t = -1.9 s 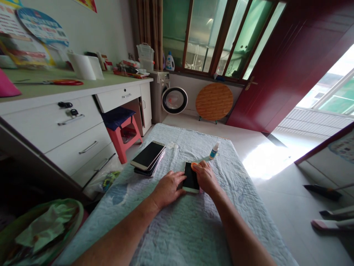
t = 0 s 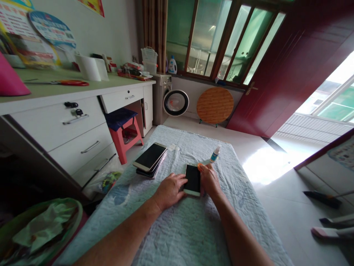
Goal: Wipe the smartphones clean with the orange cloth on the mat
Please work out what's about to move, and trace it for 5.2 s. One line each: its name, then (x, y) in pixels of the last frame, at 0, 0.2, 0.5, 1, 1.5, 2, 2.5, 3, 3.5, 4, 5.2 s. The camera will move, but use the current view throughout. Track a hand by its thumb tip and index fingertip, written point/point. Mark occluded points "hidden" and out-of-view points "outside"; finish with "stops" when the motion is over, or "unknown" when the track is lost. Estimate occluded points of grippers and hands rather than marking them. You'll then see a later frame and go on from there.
small orange cloth: (199, 167) (196, 165) (192, 163) (195, 163) (196, 163) (186, 163) (198, 163) (199, 164) (198, 163) (189, 162) (188, 162)

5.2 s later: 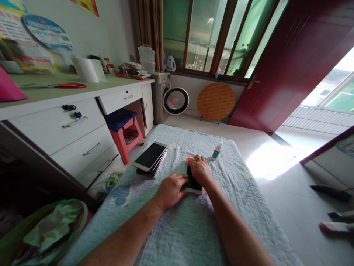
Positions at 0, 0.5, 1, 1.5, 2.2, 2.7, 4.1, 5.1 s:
small orange cloth: (189, 160) (201, 162) (202, 162) (195, 163) (188, 161) (195, 161) (195, 162) hidden
left hand: (190, 192)/(191, 183) (189, 192)/(191, 183) (190, 193)/(191, 182) (189, 192)/(191, 182) (190, 192)/(191, 183) (189, 192)/(191, 182) (189, 191)/(191, 182) (188, 192)/(190, 167)
right hand: (190, 163)/(189, 165) (201, 163)/(199, 167) (203, 166)/(201, 169) (197, 166)/(195, 169) (188, 163)/(187, 165) (196, 163)/(194, 166) (195, 164)/(194, 168) (188, 172)/(187, 176)

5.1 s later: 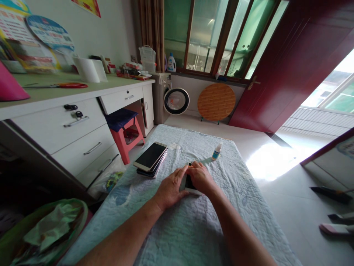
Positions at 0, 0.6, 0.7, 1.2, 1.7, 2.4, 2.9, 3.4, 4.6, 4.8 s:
small orange cloth: hidden (190, 179) (193, 174) (193, 167) (190, 186) (189, 189) (199, 193) (201, 175) (203, 190) (202, 192)
left hand: (188, 192)/(191, 168) (190, 193)/(192, 177) (190, 194)/(191, 181) (190, 192)/(191, 180) (191, 192)/(192, 177) (191, 192)/(191, 182) stops
right hand: (188, 172)/(187, 176) (193, 183)/(194, 189) (195, 177)/(194, 183) (194, 170)/(192, 174) (195, 188)/(195, 197) (193, 190)/(193, 200) (204, 195)/(199, 200) (204, 176)/(202, 181) (206, 191)/(203, 197) (206, 193)/(202, 198)

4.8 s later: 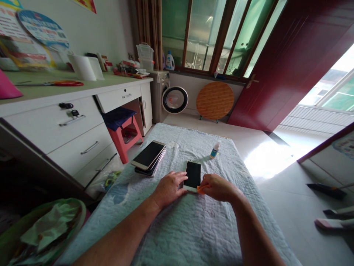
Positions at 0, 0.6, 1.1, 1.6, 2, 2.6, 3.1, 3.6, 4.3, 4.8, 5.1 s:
small orange cloth: (200, 189) (200, 192) (198, 195) (196, 188) (197, 179) (201, 164) (201, 164) (204, 166) (199, 168) (200, 165) (200, 165)
left hand: (186, 192)/(189, 179) (185, 191)/(189, 179) (185, 190)/(189, 178) (186, 190)/(189, 179) (186, 190)/(190, 178) (193, 195)/(189, 171) (195, 196)/(192, 170) (195, 193)/(191, 171) (193, 193)/(189, 171) (196, 192)/(190, 171) (197, 190)/(191, 174)
right hand: (204, 191)/(200, 196) (202, 193)/(198, 197) (199, 196)/(195, 199) (199, 189)/(195, 190) (200, 180)/(195, 180) (203, 165)/(198, 163) (200, 163)/(197, 163) (203, 162)/(202, 162) (196, 165)/(195, 169) (200, 163)/(197, 164) (201, 162)/(198, 162)

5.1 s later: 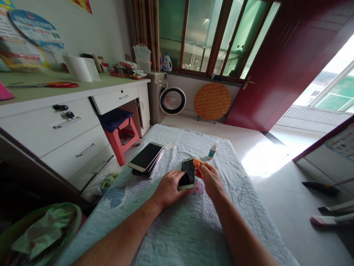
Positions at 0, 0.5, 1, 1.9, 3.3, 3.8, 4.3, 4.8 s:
white smartphone: (188, 174) (187, 172) (182, 166) (183, 167) (190, 178) stops
small orange cloth: (198, 166) (196, 165) (195, 164) (193, 167) (197, 167) (192, 168) (189, 180) (193, 165)
left hand: (195, 191)/(189, 175) (189, 187)/(192, 173) (179, 177)/(183, 168) (179, 174)/(179, 167) (186, 191)/(184, 174) (186, 194)/(186, 173) (188, 192)/(188, 181) (185, 192)/(188, 184)
right hand: (198, 163)/(196, 163) (198, 163)/(194, 163) (197, 164)/(193, 163) (194, 166)/(192, 166) (197, 168)/(194, 169) (194, 170)/(189, 170) (192, 180)/(187, 183) (195, 166)/(190, 164)

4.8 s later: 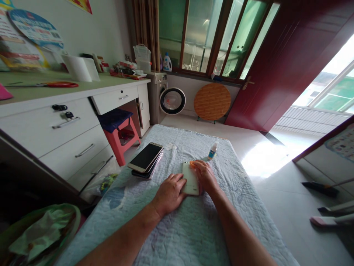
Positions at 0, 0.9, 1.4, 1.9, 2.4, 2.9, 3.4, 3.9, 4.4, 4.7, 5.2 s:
small orange cloth: (192, 166) (187, 174) (193, 168) (188, 169) (194, 165) (189, 166) (194, 164) (188, 161) (185, 160) (198, 163) (183, 160)
left hand: (185, 193)/(188, 185) (185, 194)/(188, 173) (186, 193)/(187, 177) (192, 191)/(188, 179) (192, 191)/(188, 177) (191, 189)/(189, 180) (192, 190)/(188, 182) (194, 191)/(190, 177) stops
right hand: (195, 167)/(189, 164) (188, 176)/(184, 179) (194, 169)/(191, 171) (189, 170)/(186, 173) (196, 167)/(191, 168) (192, 170)/(188, 170) (195, 167)/(191, 168) (191, 163)/(189, 167) (188, 163)/(185, 164) (198, 162)/(196, 166) (186, 159)/(184, 161)

